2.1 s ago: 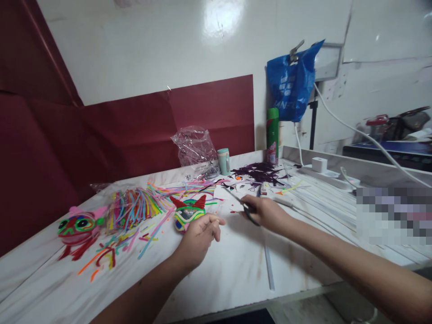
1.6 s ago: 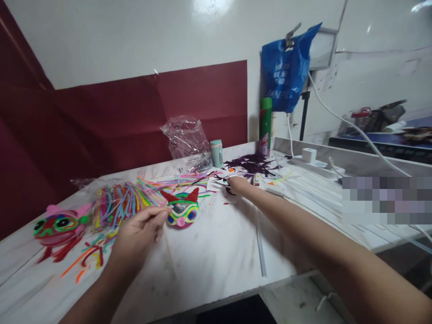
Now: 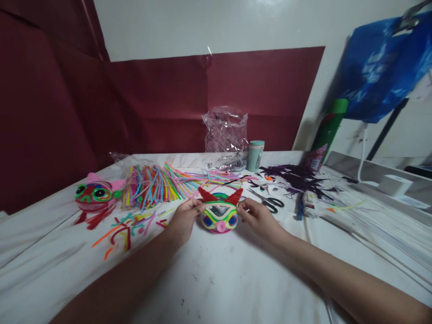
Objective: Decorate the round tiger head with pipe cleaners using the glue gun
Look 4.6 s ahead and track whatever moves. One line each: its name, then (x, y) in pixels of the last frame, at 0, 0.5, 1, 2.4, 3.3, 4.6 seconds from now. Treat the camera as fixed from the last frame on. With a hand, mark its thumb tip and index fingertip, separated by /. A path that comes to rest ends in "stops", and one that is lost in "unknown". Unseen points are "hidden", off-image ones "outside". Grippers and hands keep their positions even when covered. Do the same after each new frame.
short cream pipe cleaner piece: (220, 204) (221, 209) (224, 211) stops
left hand: (207, 207)/(202, 209) (209, 209)/(205, 203) (212, 214)/(210, 203) (211, 218)/(208, 205) (209, 214)/(210, 201) (209, 214)/(210, 203)
right hand: (236, 208)/(241, 215) (236, 211)/(242, 218) (238, 215)/(244, 221) (239, 217)/(244, 224) stops

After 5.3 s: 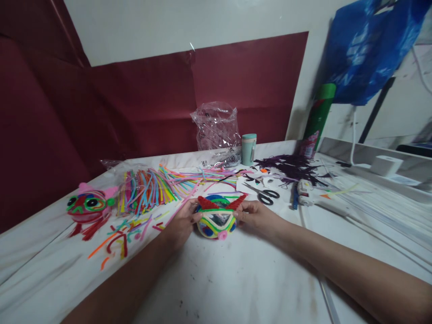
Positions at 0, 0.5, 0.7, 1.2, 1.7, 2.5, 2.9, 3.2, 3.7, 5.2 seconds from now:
round pipe-cleaner tiger head with red ears: (217, 219) (217, 218) (216, 219) (213, 219) (206, 213) (211, 215) stops
left hand: (203, 214)/(203, 202) (203, 214)/(204, 202) (200, 212)/(204, 201) (212, 226)/(204, 200) (203, 214)/(196, 195) (216, 224)/(200, 198) (215, 223)/(200, 197) (214, 224)/(199, 197) (214, 224)/(199, 196) (199, 213)/(200, 195)
right hand: (232, 214)/(240, 221) (232, 213)/(238, 220) (231, 214)/(236, 221) (231, 215)/(236, 222) (242, 191)/(246, 197) (231, 221)/(234, 226) (233, 225)/(226, 221) (232, 226)/(225, 221) stops

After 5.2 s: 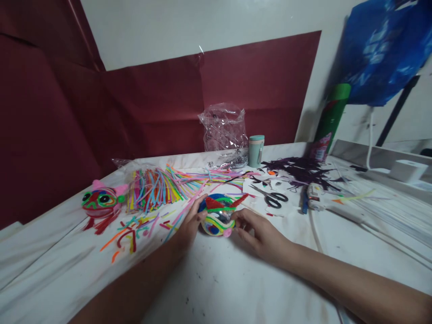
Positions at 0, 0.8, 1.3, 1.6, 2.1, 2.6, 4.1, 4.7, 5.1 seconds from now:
round pipe-cleaner tiger head with red ears: (218, 216) (218, 215) (218, 216) (217, 215) (210, 210) (204, 206) stops
thin wooden stick: hidden hidden hidden hidden (248, 205) (248, 205) (248, 205) (248, 205) (233, 196)
left hand: (206, 212)/(207, 195) (204, 211)/(208, 194) (206, 211)/(208, 196) (215, 218)/(208, 198) (208, 207)/(202, 193) (203, 204)/(197, 193) stops
right hand: (239, 229)/(233, 225) (235, 230)/(232, 224) (234, 232)/(232, 225) (237, 228)/(240, 230) (271, 245)/(275, 250) (354, 245)/(352, 252) (319, 218)/(329, 229) (305, 211)/(308, 217) (239, 197)/(242, 199)

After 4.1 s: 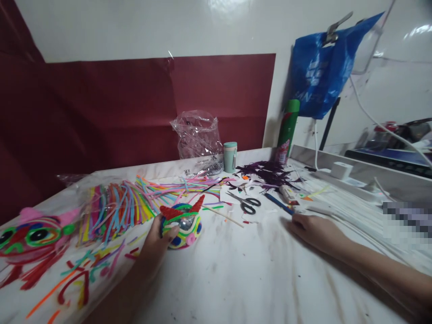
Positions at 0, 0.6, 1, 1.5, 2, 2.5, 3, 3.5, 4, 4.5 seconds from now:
round pipe-cleaner tiger head with red ears: (182, 226) (182, 228) (183, 227) (184, 229) (183, 228) (184, 229) (188, 232) (193, 236) (189, 231) (187, 230)
thin wooden stick: (225, 217) (225, 217) (212, 209) (225, 199) (231, 189) hidden hidden hidden hidden hidden
left hand: (177, 224)/(170, 210) (177, 224)/(171, 210) (177, 226)/(171, 209) (178, 227)/(172, 210) (177, 226)/(173, 212) (177, 230)/(173, 213) (184, 239)/(175, 214) (191, 246)/(181, 216) (184, 236)/(177, 215) (182, 232)/(176, 214)
right hand: (288, 222)/(297, 231) (277, 217)/(280, 222) (217, 209)/(220, 211) (227, 204)/(230, 211) (239, 193)/(237, 192) (217, 195)/(218, 199) (214, 196)/(212, 201) (222, 185)/(219, 187) (201, 186)/(202, 183) (236, 139)/(239, 143)

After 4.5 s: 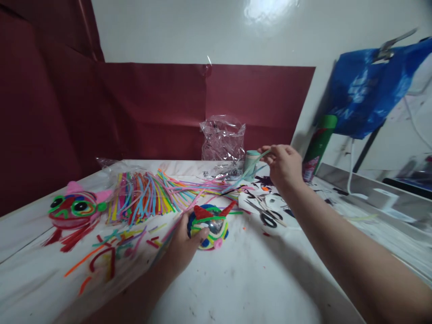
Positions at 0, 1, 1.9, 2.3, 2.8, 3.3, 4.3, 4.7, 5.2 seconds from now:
long mint green pipe cleaner: (251, 166) (248, 196) (216, 234) (221, 242) (219, 238) (219, 240) (242, 276) (254, 295) (209, 295)
left hand: (205, 228)/(198, 210) (205, 227)/(198, 210) (210, 230)/(199, 213) (207, 226)/(197, 213) (207, 226)/(198, 212) (209, 227)/(198, 213) (207, 225)/(201, 213) (208, 226)/(200, 212) (214, 236)/(198, 212)
right hand: (270, 146)/(273, 150) (250, 204)/(247, 207) (218, 238)/(222, 244) (232, 249)/(228, 256) (234, 242)/(228, 250) (227, 246)/(228, 255) (240, 240)/(240, 245) (222, 252)/(228, 259) (213, 253)/(220, 269)

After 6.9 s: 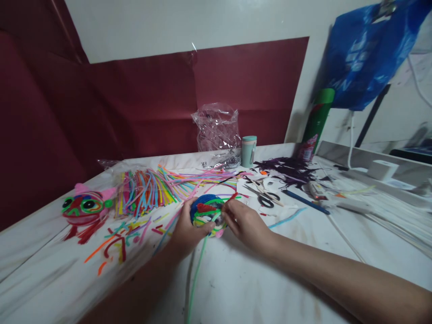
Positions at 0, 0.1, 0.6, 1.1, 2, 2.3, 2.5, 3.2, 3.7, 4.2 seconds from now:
long mint green pipe cleaner: (198, 268) (197, 268) (193, 266) (190, 267) (188, 265) (186, 265) (188, 264) (210, 270) (203, 277) (247, 152)
left hand: (213, 222)/(199, 200) (213, 222)/(199, 200) (210, 219)/(197, 200) (208, 218)/(196, 200) (208, 218)/(199, 199) (207, 219)/(200, 199) (206, 216)/(201, 198) (214, 225)/(199, 200) (215, 227)/(199, 200) (206, 216)/(196, 199)
right hand: (225, 213)/(227, 220) (225, 213)/(227, 219) (224, 213)/(221, 215) (225, 220)/(213, 209) (224, 222)/(210, 209) (224, 220)/(210, 209) (226, 220)/(212, 209) (227, 222)/(221, 221) (229, 227)/(219, 228) (238, 193)/(243, 195)

